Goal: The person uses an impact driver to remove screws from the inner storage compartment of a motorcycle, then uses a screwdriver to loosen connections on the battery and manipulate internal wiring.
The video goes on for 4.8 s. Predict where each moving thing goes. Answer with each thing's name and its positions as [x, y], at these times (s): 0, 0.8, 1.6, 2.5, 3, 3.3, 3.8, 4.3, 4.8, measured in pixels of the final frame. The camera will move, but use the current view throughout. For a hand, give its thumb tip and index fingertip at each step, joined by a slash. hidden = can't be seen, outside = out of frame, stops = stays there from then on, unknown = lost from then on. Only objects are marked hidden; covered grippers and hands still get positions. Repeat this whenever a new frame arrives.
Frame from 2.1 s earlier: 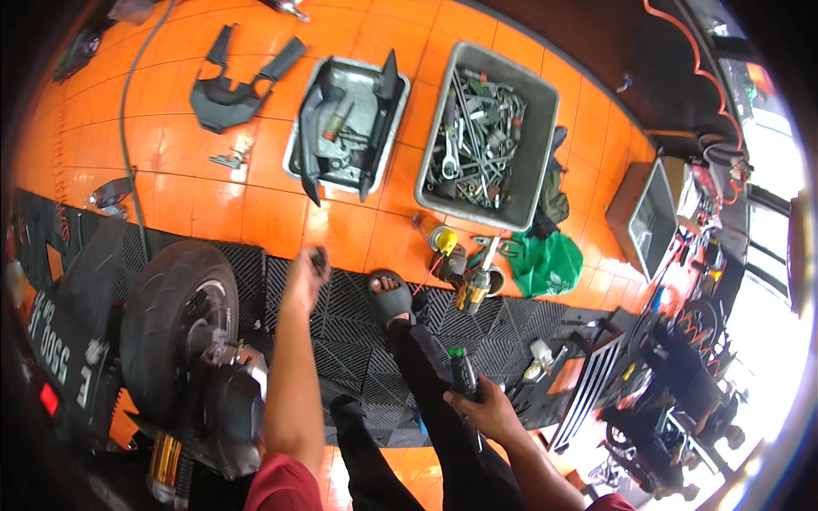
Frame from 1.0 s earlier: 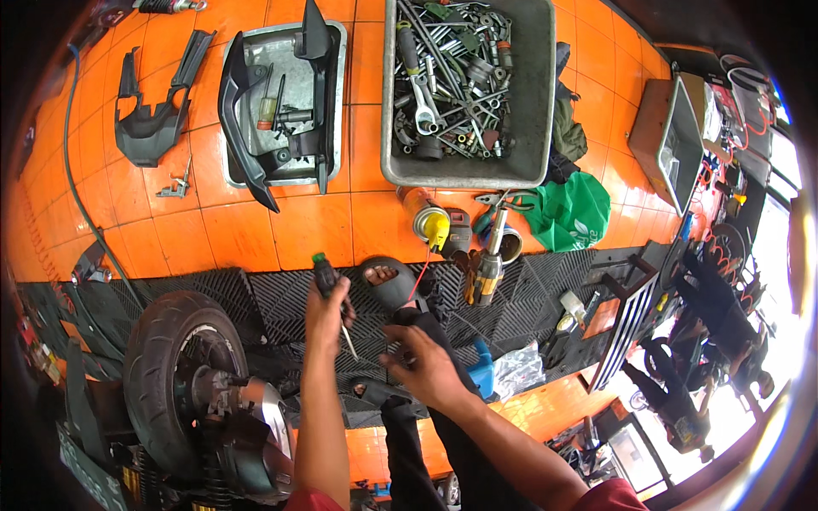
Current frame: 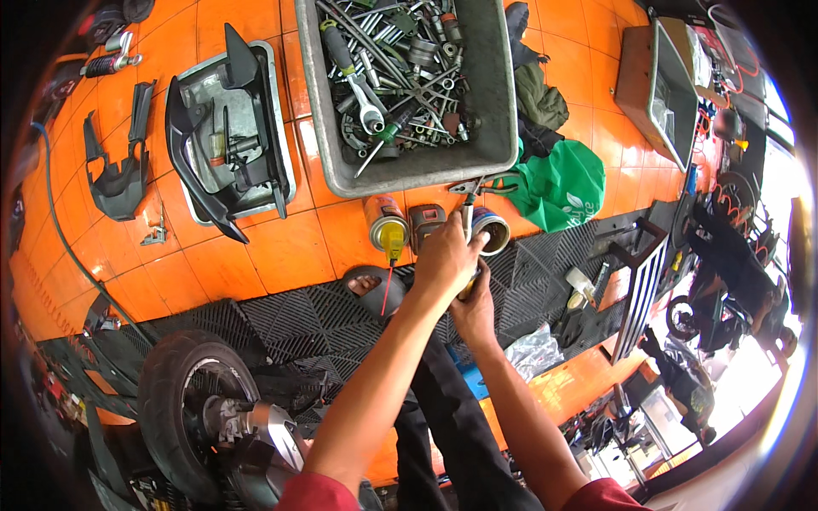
yellow and black impact driver: [463, 275] [446, 287] [452, 341] hidden outside outside outside stops
long metal socket: hidden hidden [346, 69] hidden outside outside hidden hidden hidden
left hand: [480, 233]/[458, 229] [394, 82]/[384, 66] [342, 46]/[340, 48] unknown
right hand: [441, 290]/[474, 260] [463, 290]/[473, 260] [442, 350]/[452, 322] outside outside outside outside outside outside

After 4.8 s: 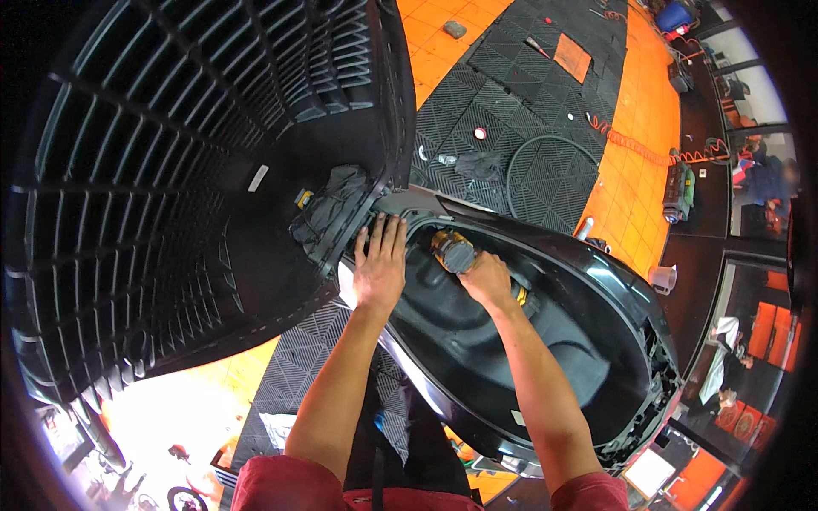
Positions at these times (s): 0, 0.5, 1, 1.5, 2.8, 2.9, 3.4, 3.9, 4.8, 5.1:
yellow and black impact driver: [455, 254] [461, 270] [421, 312] [419, 308] [425, 317] [438, 328] [507, 383] [491, 384] [494, 376] [508, 384]
black plastic battery cover: hidden hidden hidden hidden hidden hidden [414, 247] [408, 253] [451, 279] [517, 312]
left hand: [405, 250]/[401, 220] [403, 247]/[399, 218] [400, 244]/[397, 219] [398, 243]/[402, 225] [399, 243]/[403, 227] [400, 247]/[405, 229] [433, 290]/[423, 251] [422, 292]/[398, 256] [446, 296]/[434, 263] [467, 288]/[468, 277]
right hand: [462, 269]/[470, 260] [468, 283]/[473, 270] [438, 320]/[444, 310] [429, 325]/[431, 320] [432, 338]/[434, 327] [447, 348]/[448, 332] [513, 398]/[515, 366] [513, 391]/[509, 365] [516, 386]/[512, 365] [531, 395]/[525, 365]

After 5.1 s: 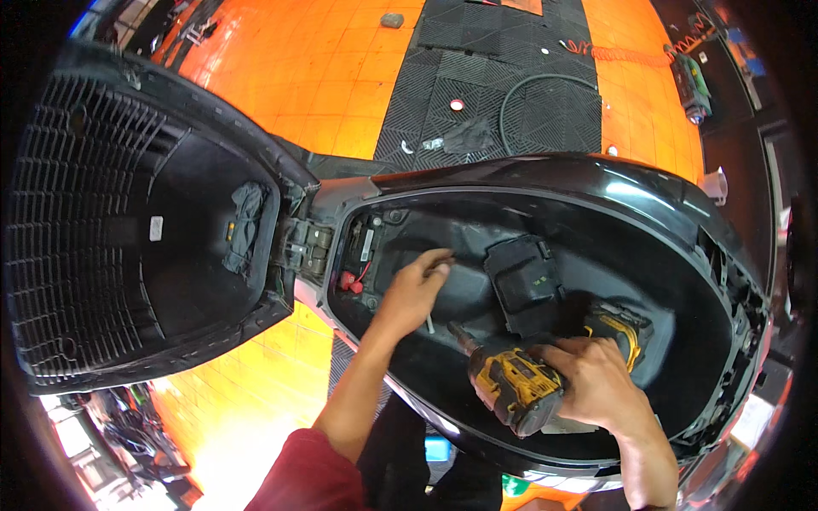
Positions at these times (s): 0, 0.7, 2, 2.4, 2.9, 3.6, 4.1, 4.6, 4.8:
yellow and black impact driver: [521, 382] [417, 289] [392, 256] [393, 262] [488, 360] [512, 417] [510, 419] [520, 400] [490, 385]
long metal socket: [459, 335] [376, 247] hidden hidden [452, 295] [471, 365] [472, 365] [475, 335] [460, 330]
left hand: [447, 268]/[452, 255] [351, 300]/[348, 269] [343, 301]/[343, 274] [342, 301]/[344, 275] [356, 293]/[358, 282] [380, 227]/[376, 232] [380, 226]/[374, 224] [397, 252]/[392, 235] [348, 222]/[338, 194]
right hand: [559, 392]/[541, 351] [443, 297]/[437, 262] [419, 248]/[423, 248] [426, 259]/[427, 251] [526, 355]/[514, 318] [548, 407]/[539, 381] [549, 407]/[539, 381] [560, 407]/[550, 365] [533, 383]/[519, 346]

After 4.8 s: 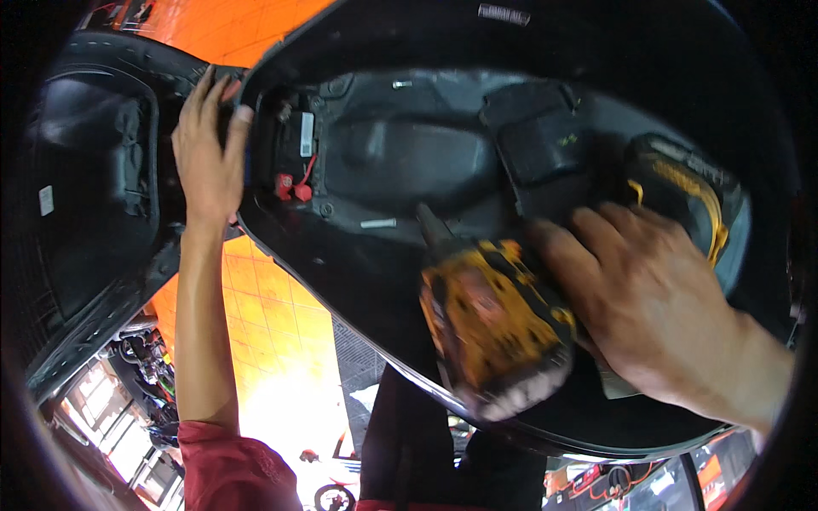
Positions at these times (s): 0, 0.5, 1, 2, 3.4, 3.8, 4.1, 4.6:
yellow and black impact driver: [501, 319] [390, 212] [380, 221] [366, 200] [319, 163] [322, 163] stops
long metal socket: [429, 221] [321, 152] [310, 142] [315, 146] [285, 121] [287, 120] [284, 127] [282, 115]
right hand: [579, 308]/[546, 237] [469, 195]/[426, 160] [453, 198]/[425, 158] [418, 196]/[387, 154] [352, 160]/[353, 141] [355, 158]/[356, 132] [356, 166]/[361, 149] [359, 162]/[353, 140]

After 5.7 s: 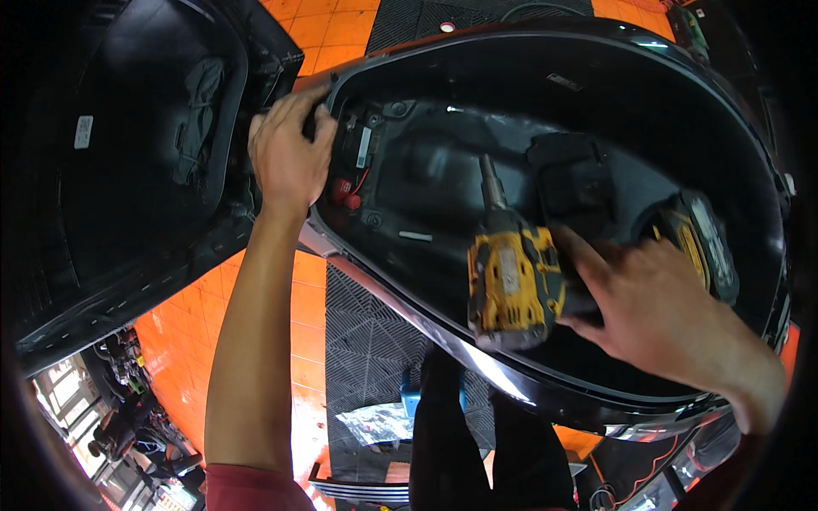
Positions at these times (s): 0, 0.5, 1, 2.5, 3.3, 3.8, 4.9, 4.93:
yellow and black impact driver: [521, 281] [583, 162] [445, 137] [413, 151] [425, 141] [578, 139] [484, 470] [482, 471]
long metal socket: [488, 174] [434, 166] [379, 160] [358, 165] [361, 160] [496, 169] [440, 431] [439, 429]
left hand: [324, 107]/[321, 91] [341, 79]/[319, 91] [328, 88]/[317, 103] [324, 88]/[317, 102] [328, 85]/[317, 100] [337, 80]/[320, 94] [366, 189]/[355, 188] [366, 189]/[355, 187]
right hand: [581, 325]/[576, 241] [611, 241]/[614, 237] [448, 140]/[454, 192] [408, 145]/[410, 186] [432, 136]/[439, 183] [596, 154]/[603, 204] [483, 502]/[487, 478] [480, 501]/[485, 477]

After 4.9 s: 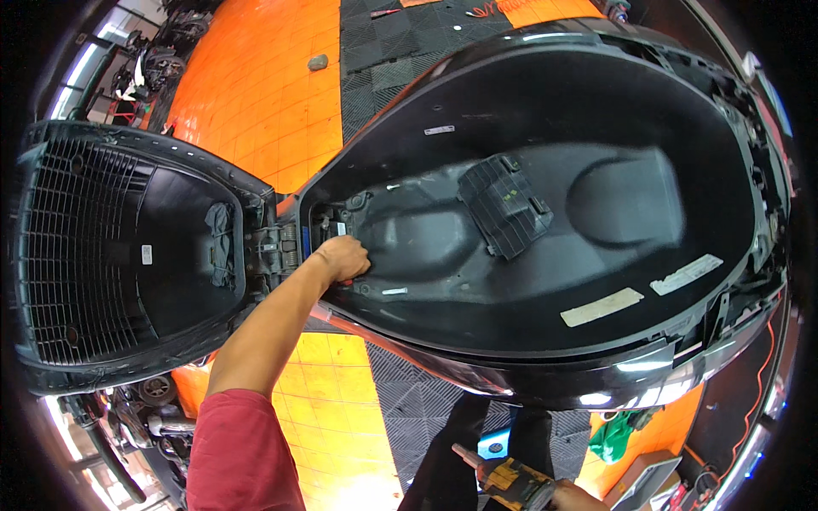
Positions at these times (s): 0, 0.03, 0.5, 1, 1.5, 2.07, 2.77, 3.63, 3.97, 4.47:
yellow and black impact driver: [516, 484] [514, 485] [524, 471] [522, 463] [534, 457] [555, 464] hidden [420, 448] [407, 375] [393, 373]
long metal socket: [464, 454] [462, 452] [478, 437] [483, 430] hidden hidden hidden [375, 416] [384, 372] [375, 363]
left hand: [355, 269]/[348, 270] [355, 268]/[348, 270] [346, 277]/[340, 276] [344, 276]/[337, 273] [345, 278]/[337, 272] [338, 273]/[331, 269] [345, 279]/[335, 269] [424, 447]/[402, 437] [411, 390]/[393, 391] [405, 377]/[385, 370]
right hand: outside/[522, 491] outside/[519, 490] [517, 503]/[520, 485] [519, 494]/[522, 482] [526, 484]/[529, 458] [541, 473]/[549, 446] [544, 470]/[551, 450] [442, 455]/[428, 432] [442, 487]/[427, 439] [452, 388]/[441, 334]

